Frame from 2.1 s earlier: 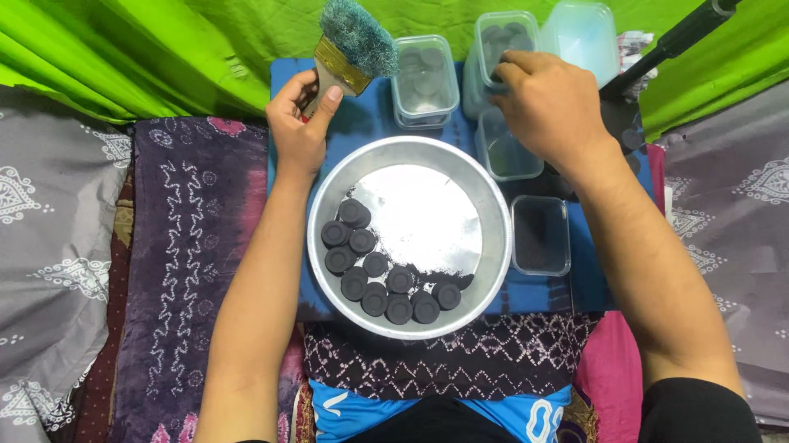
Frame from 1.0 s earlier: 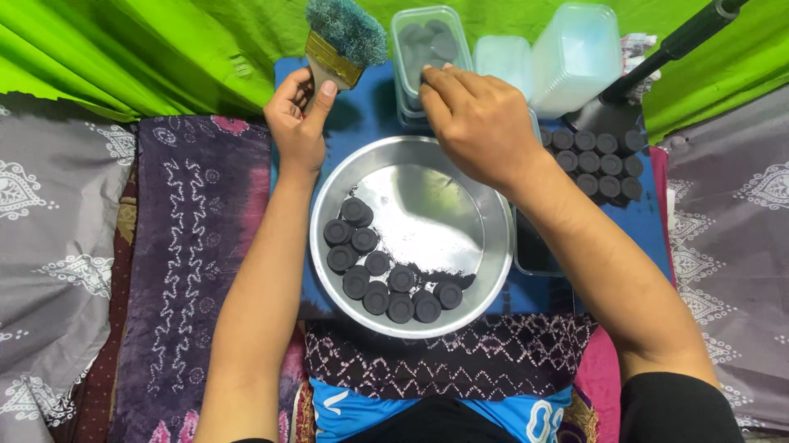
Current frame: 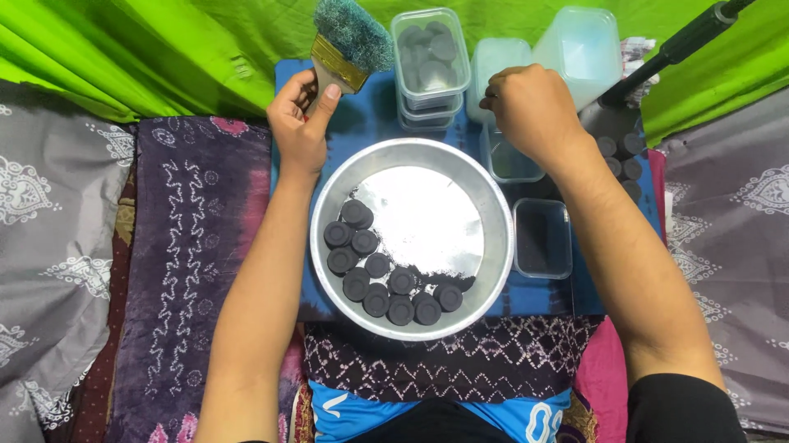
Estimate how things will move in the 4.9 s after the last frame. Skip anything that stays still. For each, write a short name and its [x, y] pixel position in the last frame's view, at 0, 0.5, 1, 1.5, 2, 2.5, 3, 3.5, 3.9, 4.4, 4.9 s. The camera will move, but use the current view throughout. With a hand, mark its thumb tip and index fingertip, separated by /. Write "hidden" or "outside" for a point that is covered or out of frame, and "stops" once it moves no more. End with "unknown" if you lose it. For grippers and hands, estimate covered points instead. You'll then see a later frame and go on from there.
paintbrush with blue-green bristles: [341, 60] [340, 60] [280, 50] [269, 48] [286, 58] [263, 53] [272, 51] stops
lidded clear container of charcoal discs: [429, 54] [429, 54] [429, 54] [429, 54] [429, 54] [429, 54] [440, 46] [524, 47] [526, 58] [540, 83] [540, 83]
lidded clear container of charcoal discs: [429, 103] [429, 103] [429, 103] [429, 103] [429, 103] [429, 103] [429, 103] [429, 103] [429, 103] [429, 103] [439, 82]
clear plastic lid: [501, 64] [513, 25] [363, 92] [345, 108] [340, 111] [334, 109] [340, 110] stops
left hand: [334, 86]/[330, 75] [333, 85]/[330, 75] [287, 79]/[293, 78] [296, 85]/[307, 62] [313, 94]/[329, 76] [302, 88]/[312, 74] [309, 86]/[317, 72] [311, 87]/[332, 85] stops
right hand: [490, 98]/[508, 110] [510, 62]/[516, 65] [388, 155]/[394, 146] [361, 156]/[363, 151] [359, 160]/[362, 151] [400, 89]/[407, 43] [416, 83]/[421, 52] [480, 76]/[492, 46] [477, 88]/[490, 58] [481, 88]/[491, 61] [399, 119]/[390, 81]

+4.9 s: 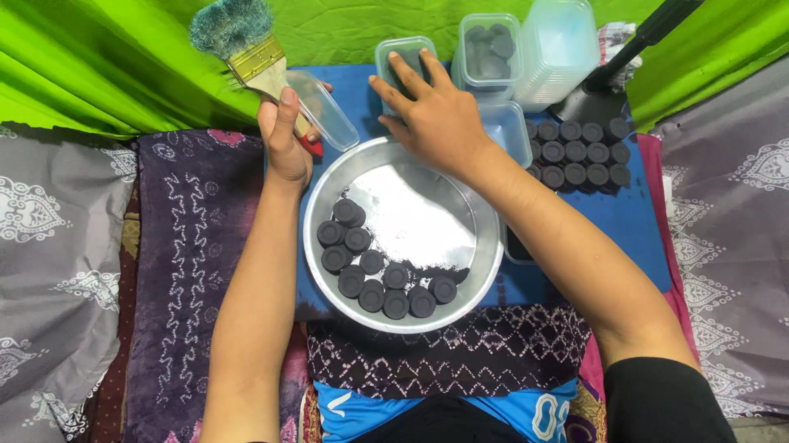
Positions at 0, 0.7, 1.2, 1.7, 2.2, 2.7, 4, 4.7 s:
paintbrush with blue-green bristles: [255, 60] [259, 60] [260, 58] [261, 58] [258, 57] [259, 58] [270, 57] [277, 53]
lidded clear container of charcoal discs: [408, 74] [487, 20] [494, 26] [498, 41] stops
lidded clear container of charcoal discs: [406, 112] [406, 112] [406, 112] [406, 112] [405, 87] [399, 67] [509, 11] [509, 11]
clear plastic lid: [324, 110] [327, 110] [327, 109] [327, 110] [326, 111] [327, 112] [334, 113] [369, 84]
left hand: [290, 91]/[313, 89] [295, 90]/[318, 91] [295, 91]/[311, 85] [295, 88]/[313, 88] [292, 90]/[310, 86] [296, 89]/[317, 89] [308, 91]/[329, 90] [305, 85]/[321, 79]
right hand: [385, 117]/[374, 81] [454, 40]/[458, 11] [471, 52]/[474, 21] [451, 67]/[458, 29] [372, 125]/[376, 78] [379, 93]/[382, 61] [463, 109]/[451, 97] [400, 139]/[386, 120]

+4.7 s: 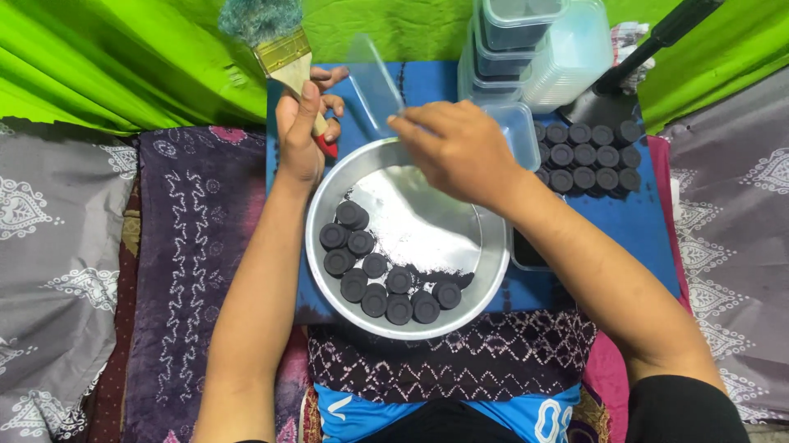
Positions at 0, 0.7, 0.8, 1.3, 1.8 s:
paintbrush with blue-green bristles: [281, 52] [329, 63] [342, 68] [382, 96] [390, 103]
clear plastic lid: [375, 84] [418, 89] [424, 101] stops
left hand: [310, 85]/[326, 78] [337, 95]/[333, 90] [348, 101]/[340, 78] [370, 121]/[362, 79] [378, 131]/[368, 91]
right hand: [406, 141]/[392, 121] [438, 120]/[439, 95] [435, 126]/[439, 102] [504, 123]/[497, 105] [552, 134]/[543, 127]

